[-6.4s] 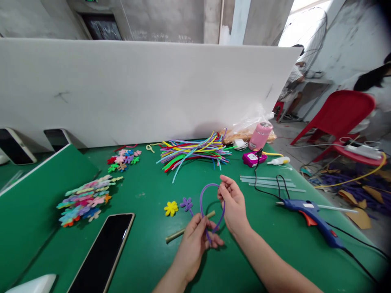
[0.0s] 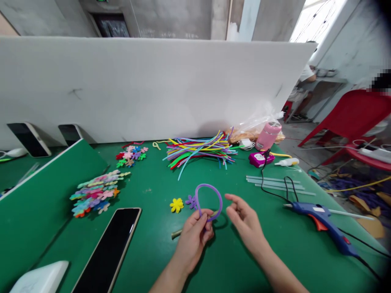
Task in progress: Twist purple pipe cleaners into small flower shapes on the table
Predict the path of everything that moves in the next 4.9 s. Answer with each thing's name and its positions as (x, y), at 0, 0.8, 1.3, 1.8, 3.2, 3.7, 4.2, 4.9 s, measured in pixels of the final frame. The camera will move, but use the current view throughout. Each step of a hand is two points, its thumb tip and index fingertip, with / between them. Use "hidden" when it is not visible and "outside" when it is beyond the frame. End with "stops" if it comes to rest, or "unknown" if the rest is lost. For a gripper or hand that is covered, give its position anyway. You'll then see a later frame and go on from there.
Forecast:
purple pipe cleaner: (209, 186) (224, 187) (221, 181) (216, 180) (215, 178) (227, 180) (229, 184) (230, 191)
left hand: (209, 212)/(213, 214) (222, 223)/(222, 232) (212, 216)/(215, 228) (214, 218)/(216, 224) (213, 216)/(211, 226) (217, 220)/(213, 232) (218, 221)/(214, 232) (223, 229)/(219, 242)
right hand: (228, 207)/(225, 199) (215, 211)/(215, 218) (221, 206)/(215, 214) (218, 209)/(214, 216) (215, 208)/(212, 208) (226, 192)/(229, 178) (232, 182)/(234, 168) (234, 171)/(241, 160)

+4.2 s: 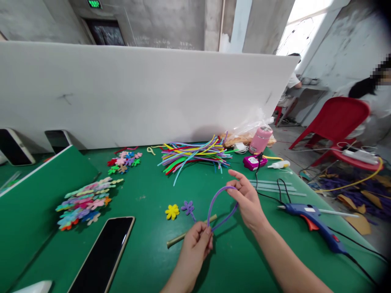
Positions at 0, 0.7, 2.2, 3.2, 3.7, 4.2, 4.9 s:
purple pipe cleaner: (225, 188) (226, 196) (215, 210) (228, 244) (237, 271) (228, 276) (224, 270)
left hand: (215, 227)/(211, 239) (220, 234)/(216, 249) (219, 241)/(214, 255) unknown
right hand: (228, 187)/(230, 172) (229, 176)/(236, 164) (215, 194)/(209, 205) (245, 178)/(239, 172) (233, 219)/(230, 203) (227, 236)/(222, 220) (218, 232)/(215, 219)

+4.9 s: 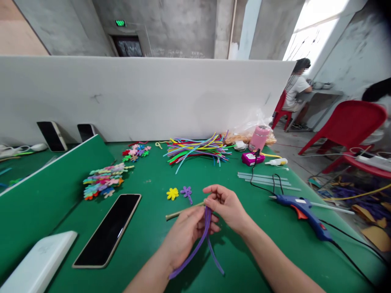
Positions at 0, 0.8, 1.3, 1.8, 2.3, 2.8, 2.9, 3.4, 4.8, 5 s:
purple pipe cleaner: (206, 228) (200, 223) (198, 224) (198, 227) (198, 227) (200, 228) (198, 224) (195, 225) (183, 254) (187, 249)
left hand: (207, 206)/(214, 209) (208, 207)/(211, 215) (208, 206)/(209, 215) (208, 208)/(211, 217) (208, 210)/(212, 219) (209, 208)/(211, 218) (207, 207)/(208, 216) (206, 208)/(207, 219) (210, 226)/(209, 240) (211, 233)/(211, 245)
right hand: (204, 200)/(204, 193) (206, 205)/(203, 197) (207, 198)/(205, 195) (207, 206)/(203, 196) (208, 206)/(204, 195) (207, 202)/(205, 196) (208, 200)/(205, 195) (207, 209)/(200, 205) (216, 226)/(221, 229) (220, 228)/(221, 234)

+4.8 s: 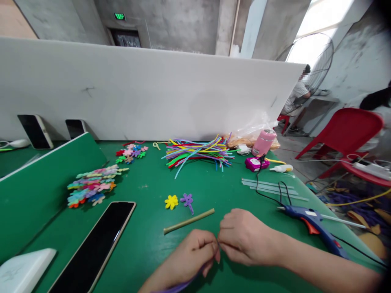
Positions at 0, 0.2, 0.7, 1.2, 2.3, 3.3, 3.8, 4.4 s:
purple pipe cleaner: (186, 282) (191, 277) (204, 264) (215, 235) (205, 228) (212, 223) (212, 224) (204, 220)
left hand: (218, 246)/(217, 264) (218, 254)/(218, 270) (220, 240)/(220, 264) (219, 236)/(222, 252) (199, 210)/(202, 209) (212, 219)/(208, 232) (213, 224)/(210, 235) (206, 213)/(205, 223)
right hand: (224, 246)/(229, 250) (228, 247)/(230, 255) (223, 248)/(228, 250) (220, 233)/(223, 245) (198, 219)/(203, 225) (210, 210)/(213, 218) (212, 211)/(213, 219) (206, 216)/(209, 223)

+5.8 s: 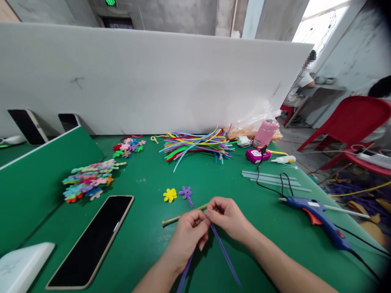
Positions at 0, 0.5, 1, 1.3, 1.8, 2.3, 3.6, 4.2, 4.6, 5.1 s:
purple pipe cleaner: (211, 226) (196, 218) (195, 219) (195, 220) (198, 236) (200, 215) (194, 231) (200, 210) (197, 214) (194, 227)
left hand: (213, 215)/(206, 227) (202, 204)/(203, 215) (202, 205)/(201, 213) (201, 205)/(198, 217) (203, 208)/(200, 218) (201, 208)/(200, 221) (204, 209)/(201, 216) (202, 209)/(201, 223) (201, 205)/(197, 217) (202, 208)/(197, 217)
right hand: (203, 211)/(210, 215) (199, 215)/(206, 220) (201, 214)/(208, 207) (201, 217)/(205, 208) (199, 217)/(199, 207) (202, 213)/(203, 200) (205, 218)/(196, 206) (203, 211)/(202, 198) (203, 213)/(202, 196) (206, 214)/(201, 200)

